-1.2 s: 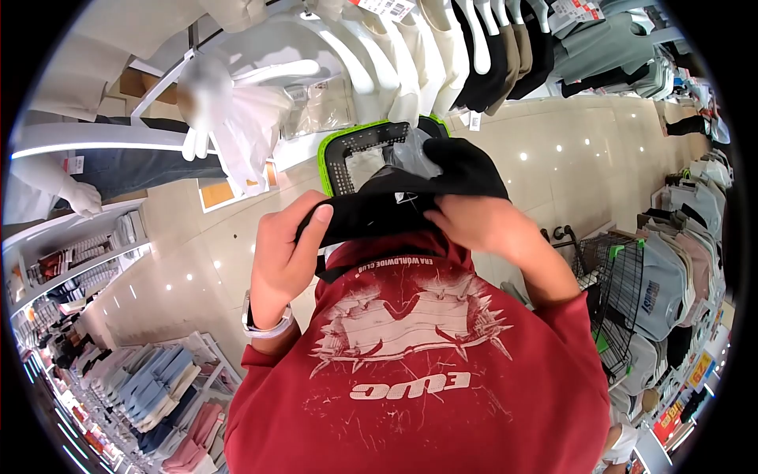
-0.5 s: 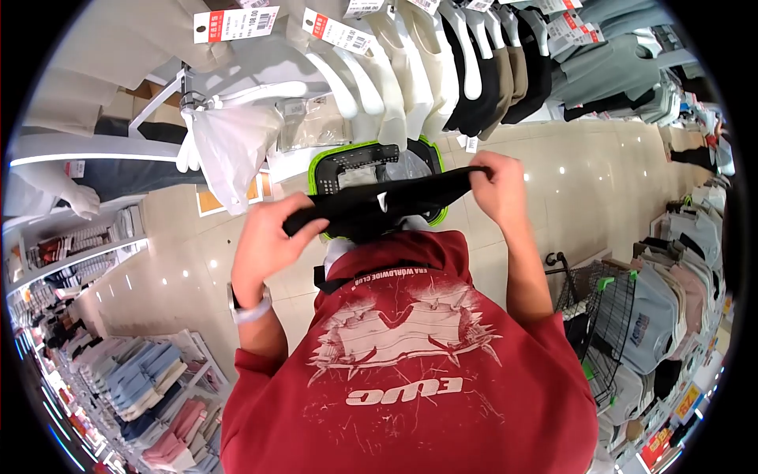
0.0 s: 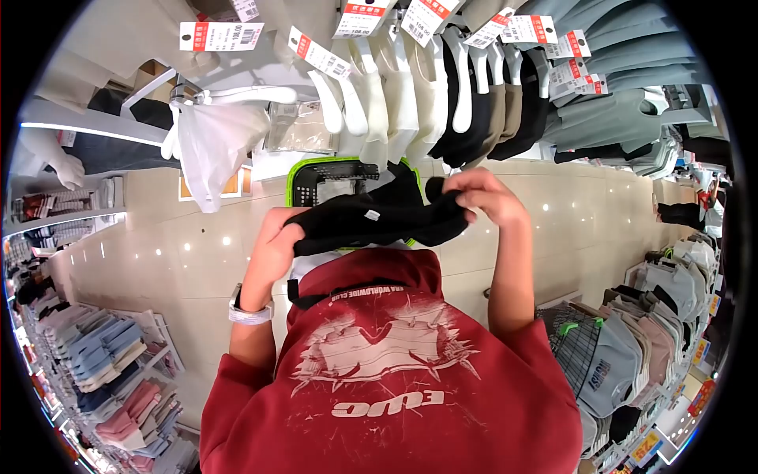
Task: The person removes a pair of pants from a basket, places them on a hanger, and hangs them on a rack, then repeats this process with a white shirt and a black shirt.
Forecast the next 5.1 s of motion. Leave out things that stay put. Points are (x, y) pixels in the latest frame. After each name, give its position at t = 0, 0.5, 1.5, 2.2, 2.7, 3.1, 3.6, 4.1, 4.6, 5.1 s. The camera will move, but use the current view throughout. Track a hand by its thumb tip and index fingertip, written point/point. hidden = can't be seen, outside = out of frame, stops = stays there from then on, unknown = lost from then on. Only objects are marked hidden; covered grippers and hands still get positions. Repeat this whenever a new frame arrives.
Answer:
black shirt: (377, 220) (376, 194) (393, 199) (318, 223) (315, 220) (347, 215) (344, 231) (323, 256) (320, 263) (278, 271)
white hanger with metal hook: (461, 77) (460, 66) (513, 132) (463, 196) (433, 198) (396, 224) (373, 245) (363, 247) (375, 296) (280, 255)
left hand: (298, 231)/(309, 216) (400, 223)/(391, 220) (390, 209)/(384, 213) (312, 216)/(309, 205) (305, 235)/(305, 224) (325, 231)/(323, 225) (351, 242)/(345, 238) (336, 274)/(322, 242) (332, 313)/(337, 275) (245, 287)/(233, 257)
right hand: (467, 187)/(461, 189) (456, 61)/(470, 58) (515, 155)/(519, 153) (499, 216)/(498, 195) (468, 213)/(461, 187) (407, 238)/(400, 213) (369, 261)/(369, 238) (361, 260)/(355, 237) (334, 238)/(318, 209) (400, 216)/(389, 207)

